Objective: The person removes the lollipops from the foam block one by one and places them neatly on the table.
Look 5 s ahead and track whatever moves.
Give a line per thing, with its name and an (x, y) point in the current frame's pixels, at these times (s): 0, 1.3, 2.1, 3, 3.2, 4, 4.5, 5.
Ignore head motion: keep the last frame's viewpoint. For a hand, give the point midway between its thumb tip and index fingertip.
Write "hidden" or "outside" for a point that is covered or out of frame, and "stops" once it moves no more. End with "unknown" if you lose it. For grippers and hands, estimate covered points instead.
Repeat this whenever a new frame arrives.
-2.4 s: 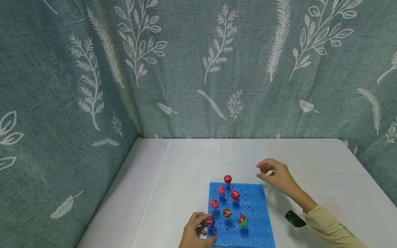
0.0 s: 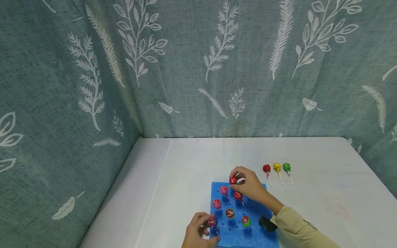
red lollipop: (233, 181) (248, 172) (262, 169) (280, 167) (284, 167) (295, 165) (299, 164) (302, 164)
right hand: (224, 182) (240, 172) (252, 169) (270, 166) (273, 165) (284, 163) (289, 161) (291, 160)

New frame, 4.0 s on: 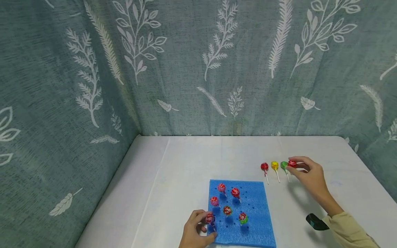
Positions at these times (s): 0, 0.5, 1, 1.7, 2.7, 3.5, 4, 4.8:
right hand: (282, 162) (287, 160) (289, 159) (289, 161) (287, 164) (289, 160) (281, 162) (263, 172)

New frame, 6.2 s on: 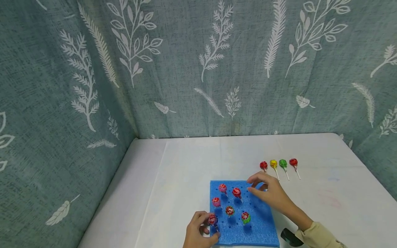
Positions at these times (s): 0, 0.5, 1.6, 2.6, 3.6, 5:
red lollipop: (237, 193) (237, 193) (236, 192) (245, 186) (267, 176) (293, 171)
right hand: (242, 184) (235, 189) (228, 192) (238, 184) (260, 175) (285, 168)

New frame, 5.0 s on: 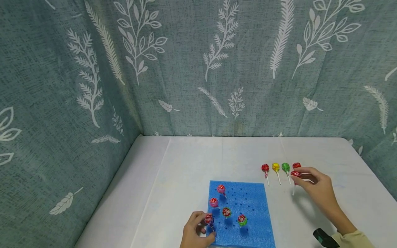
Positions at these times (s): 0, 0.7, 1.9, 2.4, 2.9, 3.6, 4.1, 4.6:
red lollipop: (295, 175) (302, 171) (311, 167) (311, 165) (308, 167) (310, 167) (308, 167) (306, 167)
right hand: (286, 172) (294, 168) (301, 163) (301, 162) (302, 165) (303, 166) (301, 165) (300, 164)

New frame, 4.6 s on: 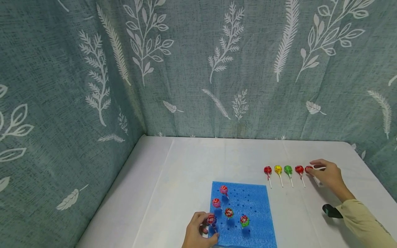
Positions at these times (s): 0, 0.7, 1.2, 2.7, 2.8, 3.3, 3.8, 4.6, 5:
right hand: (303, 166) (293, 163) (283, 169) (259, 192) (258, 193) (252, 201) (245, 210) (233, 223) (233, 222)

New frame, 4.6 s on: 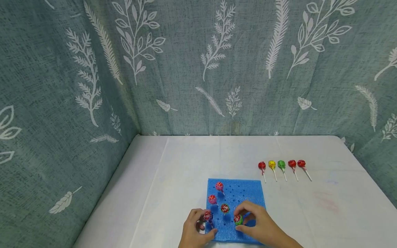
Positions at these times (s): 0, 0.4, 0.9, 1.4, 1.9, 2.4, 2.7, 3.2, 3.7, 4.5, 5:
green and red lollipop: (238, 220) (238, 218) (242, 209) (250, 203) (256, 196) (262, 188) (265, 184) (265, 182) (267, 184) (268, 187) (267, 188)
right hand: (229, 219) (229, 218) (232, 208) (240, 202) (247, 194) (252, 186) (255, 181) (256, 178) (258, 180) (260, 185) (259, 187)

